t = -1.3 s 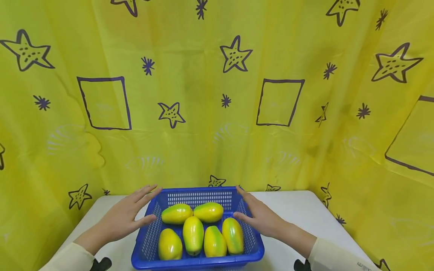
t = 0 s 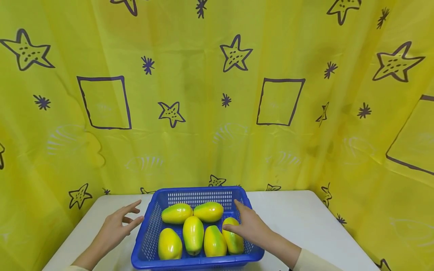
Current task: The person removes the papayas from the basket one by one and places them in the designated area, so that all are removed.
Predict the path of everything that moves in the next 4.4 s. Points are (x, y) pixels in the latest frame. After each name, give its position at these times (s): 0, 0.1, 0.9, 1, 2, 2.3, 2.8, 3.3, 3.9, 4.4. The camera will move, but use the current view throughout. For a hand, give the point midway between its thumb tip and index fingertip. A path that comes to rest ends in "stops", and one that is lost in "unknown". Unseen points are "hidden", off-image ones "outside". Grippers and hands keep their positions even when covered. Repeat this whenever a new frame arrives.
left hand: (145, 210) (145, 211) (149, 216) stops
right hand: (231, 214) (231, 215) (229, 220) (229, 221) (230, 225) stops

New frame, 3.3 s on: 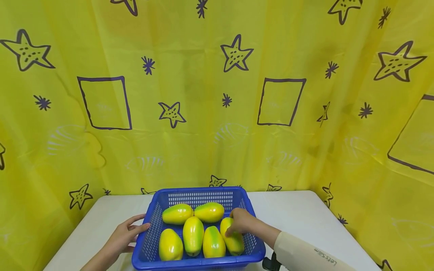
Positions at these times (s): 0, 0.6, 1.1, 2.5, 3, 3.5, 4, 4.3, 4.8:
yellow-green papaya: (232, 236) (232, 235) (232, 235) (236, 231) (238, 228) (242, 223) (250, 214) (253, 209) (256, 203)
right hand: (231, 228) (232, 227) (232, 226) (238, 220) (240, 217) (244, 212) (253, 203) (257, 199) (263, 194)

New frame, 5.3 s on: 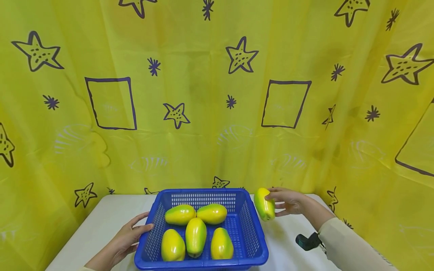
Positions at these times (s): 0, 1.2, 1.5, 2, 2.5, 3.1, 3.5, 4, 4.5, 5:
yellow-green papaya: (264, 204) (269, 217) (270, 219) (270, 221) (267, 222) (256, 220) stops
right hand: (271, 197) (274, 209) (274, 210) (274, 212) (274, 212) (274, 206) (264, 201) (240, 211) (227, 220) (220, 228)

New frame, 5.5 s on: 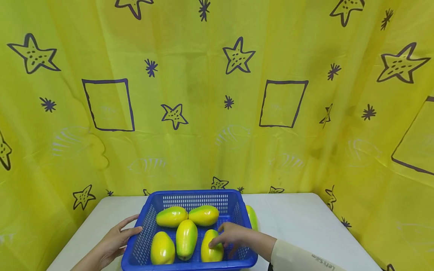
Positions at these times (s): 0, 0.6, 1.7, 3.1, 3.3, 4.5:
yellow-green papaya: (212, 246) (211, 246) (208, 243) (229, 221) (235, 215) (270, 205)
right hand: (217, 240) (215, 244) (214, 240) (235, 214) (241, 209) (278, 200)

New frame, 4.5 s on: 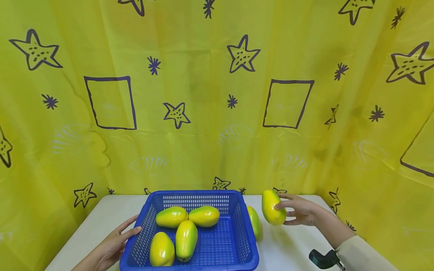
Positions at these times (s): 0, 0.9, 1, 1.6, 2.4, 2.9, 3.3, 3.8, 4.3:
yellow-green papaya: (273, 207) (280, 218) (280, 220) (277, 222) stops
right hand: (281, 202) (287, 213) (286, 214) (282, 217) (283, 218) (282, 217) (285, 212) (283, 198) (255, 190)

